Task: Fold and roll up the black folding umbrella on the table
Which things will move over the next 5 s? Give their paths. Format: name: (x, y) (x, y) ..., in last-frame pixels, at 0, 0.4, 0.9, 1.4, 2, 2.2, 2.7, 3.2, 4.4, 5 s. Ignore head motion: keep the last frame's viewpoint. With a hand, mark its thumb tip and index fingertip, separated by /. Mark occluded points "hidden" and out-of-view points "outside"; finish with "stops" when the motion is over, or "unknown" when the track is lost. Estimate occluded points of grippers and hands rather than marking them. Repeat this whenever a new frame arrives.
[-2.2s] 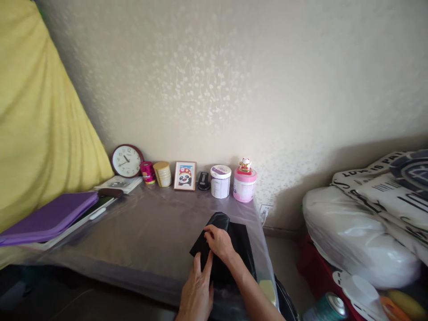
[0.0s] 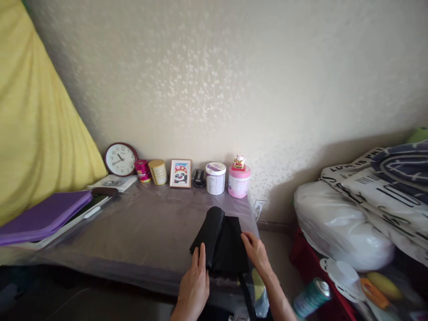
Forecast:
left hand: (201, 269)/(203, 244) (200, 270)/(203, 244) (200, 270)/(201, 244) (200, 269)/(201, 252) (200, 271)/(202, 246) (200, 271)/(205, 249) (199, 270)/(199, 249) (199, 270)/(196, 250) stops
right hand: (243, 234)/(240, 235) (238, 244)/(238, 240) (223, 226)/(220, 223) (199, 227)/(202, 221) (198, 228)/(199, 223) (196, 231)/(193, 229) (201, 241)/(196, 239) (205, 213)/(202, 214) (229, 236)/(229, 235) (215, 224)/(219, 217)

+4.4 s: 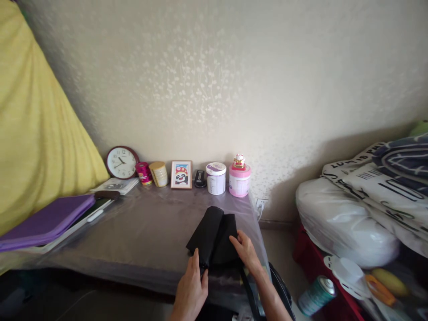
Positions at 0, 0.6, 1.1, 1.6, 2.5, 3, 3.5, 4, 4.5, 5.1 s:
right hand: (231, 235)/(230, 234) (216, 224)/(220, 217) (201, 226)/(206, 218) (200, 229)/(203, 222) (202, 243)/(197, 240) (204, 216)/(201, 219) (225, 207)/(223, 206) (242, 228)/(240, 229) (241, 234)/(240, 233) (232, 231)/(234, 229)

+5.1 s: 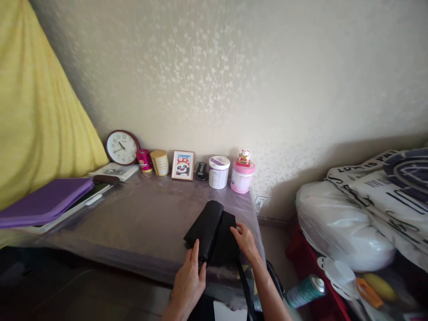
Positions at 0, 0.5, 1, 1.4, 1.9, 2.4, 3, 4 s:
right hand: (233, 227)/(234, 225) (213, 215)/(216, 210) (203, 218)/(206, 212) (199, 223)/(199, 219) (203, 232)/(197, 231) (210, 205)/(206, 203) (235, 222)/(231, 223) (205, 227)/(208, 217)

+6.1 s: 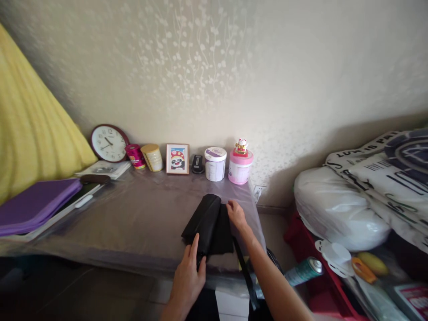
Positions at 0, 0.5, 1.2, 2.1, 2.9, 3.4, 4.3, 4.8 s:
black folding umbrella: (208, 227) (207, 228) (206, 229) (204, 228) (204, 225) (202, 226) (216, 229) (227, 218)
left hand: (201, 256)/(198, 235) (200, 256)/(198, 234) (201, 256)/(198, 234) (202, 257)/(198, 233) (216, 230)/(208, 217) (217, 240)/(205, 224) (220, 282)/(218, 244) (236, 258)/(241, 257)
right hand: (228, 205)/(226, 201) (221, 212)/(222, 206) (218, 210)/(215, 205) (214, 209)/(216, 206) (209, 213)/(215, 208) (209, 211)/(214, 208) (220, 205)/(222, 203) (236, 191)/(224, 190)

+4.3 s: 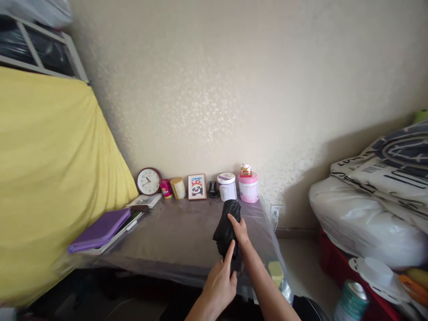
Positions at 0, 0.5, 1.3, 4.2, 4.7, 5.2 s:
black folding umbrella: (229, 234) (235, 221) (237, 208) (229, 221) stops
left hand: (235, 272)/(230, 243) (243, 245)/(248, 248) (243, 236)/(242, 235) (234, 241)/(228, 230) (232, 245)/(223, 231) (230, 241)/(228, 233)
right hand: (230, 214)/(233, 215) (240, 201)/(232, 203) (241, 197)/(240, 195) (229, 203)/(231, 203) stops

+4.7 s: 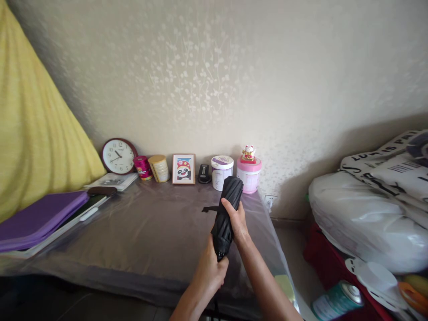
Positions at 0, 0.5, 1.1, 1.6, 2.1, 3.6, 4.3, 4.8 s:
black folding umbrella: (226, 222) (225, 222) (213, 225) (205, 231) (201, 235) stops
left hand: (230, 257)/(218, 233) (230, 255)/(225, 239) (202, 257)/(203, 227) (192, 262)/(193, 231) (188, 265)/(192, 233) (187, 260)/(186, 234) (188, 262)/(190, 230) (188, 265)/(196, 234)
right hand: (225, 200)/(229, 197) (226, 201)/(230, 196) (216, 211)/(219, 201) (210, 221)/(211, 224) (205, 226)/(206, 229) unknown

